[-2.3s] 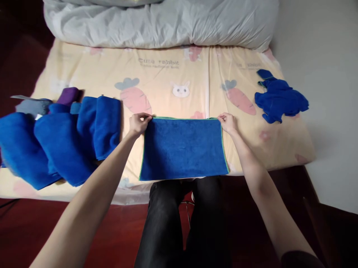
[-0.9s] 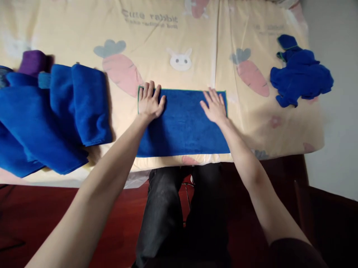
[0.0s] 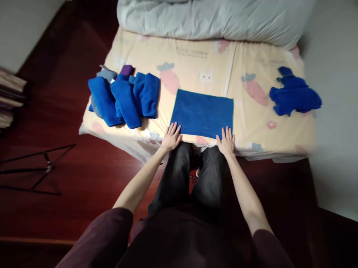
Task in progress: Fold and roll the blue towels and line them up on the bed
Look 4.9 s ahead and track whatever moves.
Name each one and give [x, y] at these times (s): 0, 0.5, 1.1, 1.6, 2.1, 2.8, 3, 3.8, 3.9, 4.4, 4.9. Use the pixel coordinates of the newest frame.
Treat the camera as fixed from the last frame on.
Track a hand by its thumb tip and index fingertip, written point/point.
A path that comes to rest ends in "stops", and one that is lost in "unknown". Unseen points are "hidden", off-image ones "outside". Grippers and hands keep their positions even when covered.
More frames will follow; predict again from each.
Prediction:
left hand: [180, 135]/[180, 126] [172, 133]/[178, 129] [170, 126]/[172, 125] [171, 129]/[172, 128] [172, 123]/[168, 126] [170, 126]/[167, 130] [171, 125]/[167, 125] [170, 124]/[165, 127] [172, 127]/[165, 126] [172, 129]/[168, 127] [175, 139]/[170, 133]
right hand: [217, 137]/[222, 128] [228, 141]/[225, 134] [231, 138]/[227, 133] [231, 139]/[228, 136] [231, 131]/[232, 134] [230, 131]/[232, 135] [230, 132]/[232, 135] [229, 133]/[232, 137] [229, 134]/[231, 137] [228, 137]/[229, 133] [227, 143]/[226, 136]

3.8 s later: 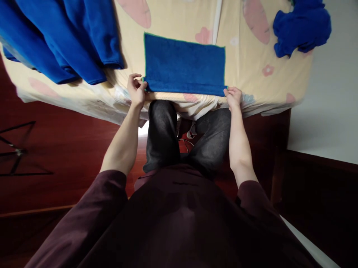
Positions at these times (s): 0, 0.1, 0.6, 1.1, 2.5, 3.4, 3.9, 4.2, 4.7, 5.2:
blue towel with green trim: [185, 67] [185, 67] [185, 67] [184, 66] [183, 72] stops
left hand: [147, 75]/[142, 81] [150, 79]/[142, 80] [152, 84]/[146, 81] [158, 95]/[150, 88] [140, 77]/[141, 83] [148, 82]/[141, 86] [148, 83]/[144, 83] [154, 90]/[147, 83] [148, 88]/[147, 81] unknown
right hand: [221, 85]/[225, 90] [221, 85]/[224, 90] [220, 89]/[221, 85] [218, 98]/[218, 89] [221, 82]/[222, 91] [218, 86]/[222, 92] [219, 89]/[218, 89] [215, 94]/[217, 89] [220, 95]/[216, 88] [222, 91]/[220, 85]

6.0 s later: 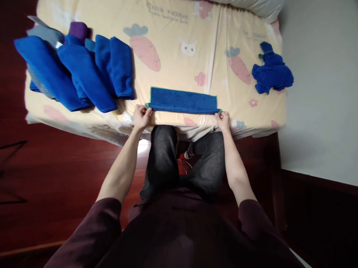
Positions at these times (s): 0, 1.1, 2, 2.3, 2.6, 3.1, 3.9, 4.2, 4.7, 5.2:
blue towel with green trim: [183, 102] [183, 107] [182, 107] [182, 107] [182, 106] [179, 107] [179, 111] [178, 112] [178, 112] [175, 110]
left hand: [152, 108]/[147, 112] [148, 105]/[145, 112] [151, 110]/[152, 108] [157, 116]/[153, 105] [153, 110]/[151, 106] [148, 105]/[145, 107] [147, 103]/[144, 109] [147, 104]/[145, 109] [159, 119]/[158, 120] [163, 105]/[160, 108]
right hand: [215, 114]/[217, 117] [215, 117]/[218, 122] [213, 118]/[210, 116] [210, 122]/[210, 115] [213, 118]/[210, 114] [210, 114]/[212, 115] [211, 113]/[213, 117] [209, 117]/[214, 120] [207, 115]/[207, 108] [198, 116]/[195, 110]

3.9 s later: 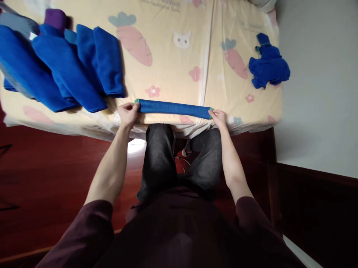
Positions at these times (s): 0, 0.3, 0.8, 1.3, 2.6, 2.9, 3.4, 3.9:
blue towel with green trim: [175, 108] [173, 109] [173, 110] [171, 108] [121, 32] [98, 38] [99, 43] [96, 42]
left hand: [139, 100]/[137, 107] [140, 101]/[138, 107] [154, 117]/[153, 119] [157, 103]/[154, 105] [107, 3]/[97, 9] [82, 21]/[72, 4] [78, 23]/[68, 4] [77, 19]/[68, 3]
right hand: [208, 110]/[210, 114] [206, 114]/[210, 117] [204, 112]/[203, 105] [194, 113]/[191, 107] [107, 81]/[119, 74] [87, 82]/[97, 75] [79, 79]/[86, 69] [77, 75]/[90, 69]

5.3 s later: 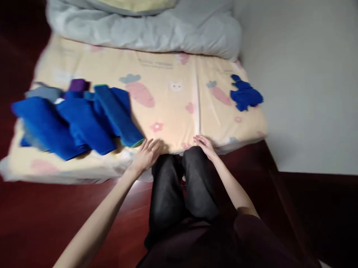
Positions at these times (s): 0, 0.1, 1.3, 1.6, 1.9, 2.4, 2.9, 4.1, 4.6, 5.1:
long plain blue towel: hidden hidden [256, 98] [244, 128] [216, 180] [206, 232] outside outside [171, 261] [208, 190]
left hand: [164, 153]/[168, 147] [172, 161]/[176, 154] unknown
right hand: [196, 140]/[196, 136] [208, 139]/[208, 137] [236, 113]/[234, 114] [206, 152]/[204, 148] [183, 258]/[181, 235] outside [201, 206]/[187, 202] [241, 197]/[235, 200] [282, 177]/[276, 172] [316, 145]/[305, 142]

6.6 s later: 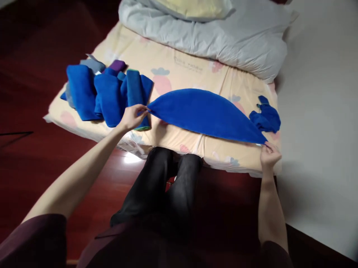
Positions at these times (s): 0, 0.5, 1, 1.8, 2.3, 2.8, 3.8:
long plain blue towel: [202, 115] [204, 122] [209, 127] [223, 130] stops
left hand: [148, 111]/[150, 111] [151, 132]/[154, 131] [147, 135]/[150, 137] [188, 132]/[188, 123] [188, 132]/[188, 123] [188, 132]/[188, 123] [165, 126]/[162, 116]
right hand: [264, 145]/[264, 142] [247, 154]/[245, 153] [248, 162]/[244, 161] [188, 129]/[189, 122] [219, 135]/[223, 129] [239, 142]/[244, 139] [240, 143]/[245, 139]

